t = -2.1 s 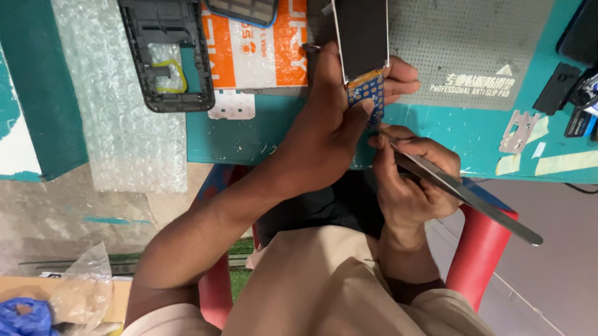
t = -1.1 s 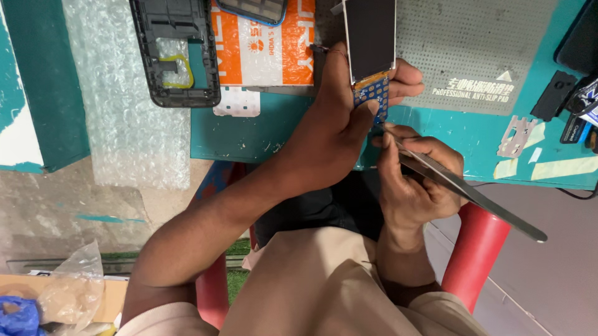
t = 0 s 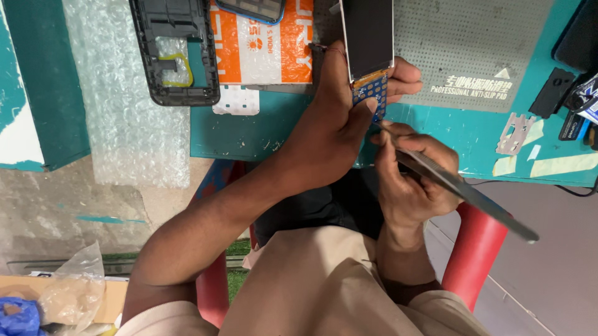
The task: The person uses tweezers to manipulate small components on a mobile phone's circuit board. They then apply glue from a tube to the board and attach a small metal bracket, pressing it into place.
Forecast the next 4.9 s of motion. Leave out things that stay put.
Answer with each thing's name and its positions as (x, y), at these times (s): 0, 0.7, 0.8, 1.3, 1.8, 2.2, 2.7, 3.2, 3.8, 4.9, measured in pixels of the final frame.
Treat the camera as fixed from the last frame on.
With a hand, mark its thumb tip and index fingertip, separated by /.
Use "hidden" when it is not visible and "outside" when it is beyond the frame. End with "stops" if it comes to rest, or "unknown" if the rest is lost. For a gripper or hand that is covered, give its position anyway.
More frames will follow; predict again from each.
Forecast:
right hand: (385, 132)/(407, 135) (387, 133)/(409, 137) (388, 131)/(411, 134) (385, 132)/(415, 141) (386, 130)/(407, 135) (385, 128)/(406, 132) (387, 126)/(410, 129) (388, 134)/(423, 140) (389, 126)/(410, 130) (390, 130)/(413, 132)

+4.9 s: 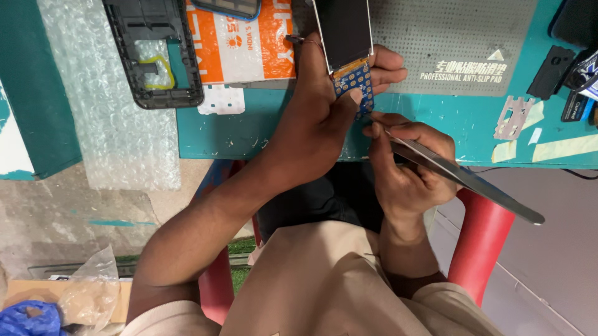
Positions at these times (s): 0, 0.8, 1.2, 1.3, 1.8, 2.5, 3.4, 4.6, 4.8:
long metal tweezers: (456, 173) (456, 165) stops

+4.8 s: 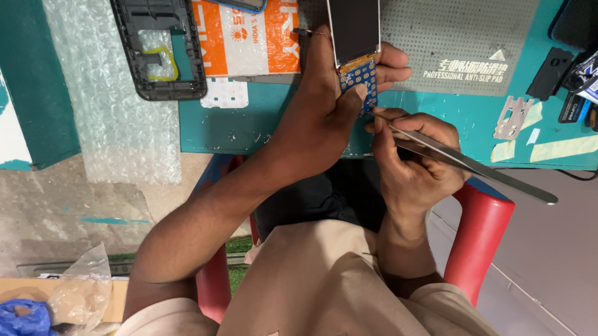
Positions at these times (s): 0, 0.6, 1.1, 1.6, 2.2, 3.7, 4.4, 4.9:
left hand: (357, 84)/(366, 49) (360, 84)/(367, 50) (358, 85)/(368, 47) (361, 80)/(365, 43) (368, 79)/(365, 43) (354, 92)/(371, 39) stops

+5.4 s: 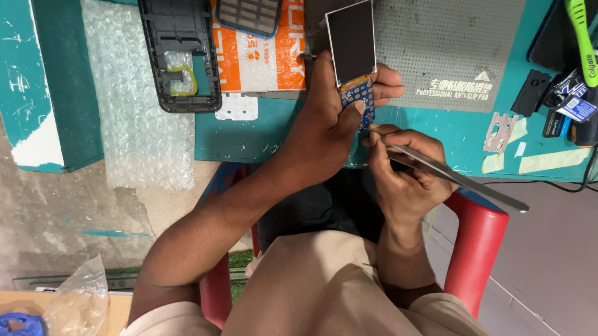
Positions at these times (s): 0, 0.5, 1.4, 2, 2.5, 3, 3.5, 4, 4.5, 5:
long metal tweezers: (447, 172) (445, 171) (447, 169) (448, 168) (443, 172) (449, 169) (450, 173) (451, 178) (447, 190) (441, 192)
left hand: (355, 103)/(368, 62) (355, 106)/(367, 61) (357, 105)/(366, 60) (352, 104)/(365, 61) (356, 104)/(363, 64) (358, 102)/(366, 67) (359, 105)/(362, 69) (359, 92)/(366, 72) (302, 82)/(366, 70) (321, 77)/(366, 72)
right hand: (375, 134)/(393, 131) (374, 135)/(393, 131) (375, 132)/(395, 131) (374, 132)/(394, 130) (373, 133)/(391, 131) (374, 130)/(392, 126) (376, 139)/(396, 137) (382, 141)/(403, 139) (383, 141)/(403, 146) (379, 141)/(399, 146)

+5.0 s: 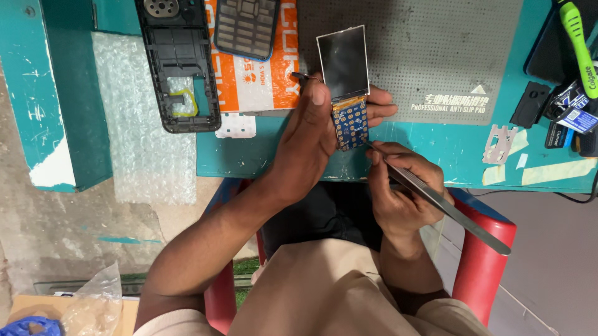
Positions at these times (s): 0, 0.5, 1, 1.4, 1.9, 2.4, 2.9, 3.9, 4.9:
blue phone circuit board with screen: (348, 90) (347, 89) (348, 88) (350, 88) (352, 88) (351, 89) (352, 88) (351, 89) (330, 130)
long metal tweezers: (439, 201) (439, 198) (439, 194) (439, 193) (441, 190) (442, 186) (440, 188) (455, 178) (423, 180)
left hand: (315, 91)/(360, 84) (363, 120)/(357, 87) (358, 123)/(358, 84) (359, 125)/(363, 85) (363, 125)/(362, 89) (366, 119)/(360, 88) (366, 120)/(362, 86) (366, 123)/(362, 82) (345, 153)/(336, 116)
right hand: (377, 150)/(396, 155) (379, 150)/(399, 154) (379, 148)/(397, 151) (376, 147)/(395, 151) (377, 147)/(396, 148) (378, 145)/(394, 145) (375, 146)/(391, 148) (397, 155)/(417, 150) (376, 179)/(391, 166)

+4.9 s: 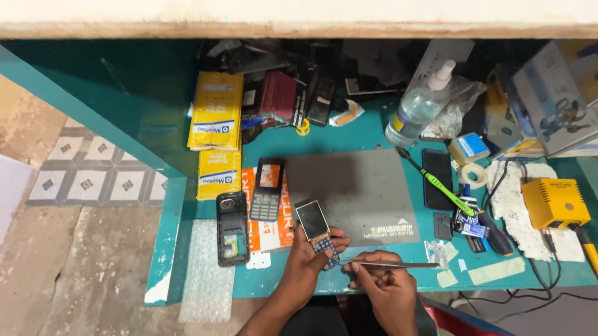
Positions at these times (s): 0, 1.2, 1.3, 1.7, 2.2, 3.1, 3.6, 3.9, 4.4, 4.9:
blue phone circuit board with screen: (319, 234) (316, 209) (316, 208) (317, 207) (317, 208) (324, 202) (329, 201) stops
long metal tweezers: (391, 264) (384, 244) (383, 243) (384, 244) (385, 244) (408, 250) (404, 251) stops
left hand: (330, 249)/(322, 225) (330, 224)/(320, 199) (329, 223)/(322, 198) (330, 223)/(323, 198) (331, 223)/(323, 196) (336, 219)/(329, 192) (339, 217)/(335, 195) stops
right hand: (358, 267)/(366, 256) (352, 240)/(365, 232) (353, 239)/(365, 232) (353, 240)/(366, 232) (355, 241)/(366, 233) (364, 237)/(385, 234) (361, 232)/(382, 233) (359, 233)/(379, 233) stops

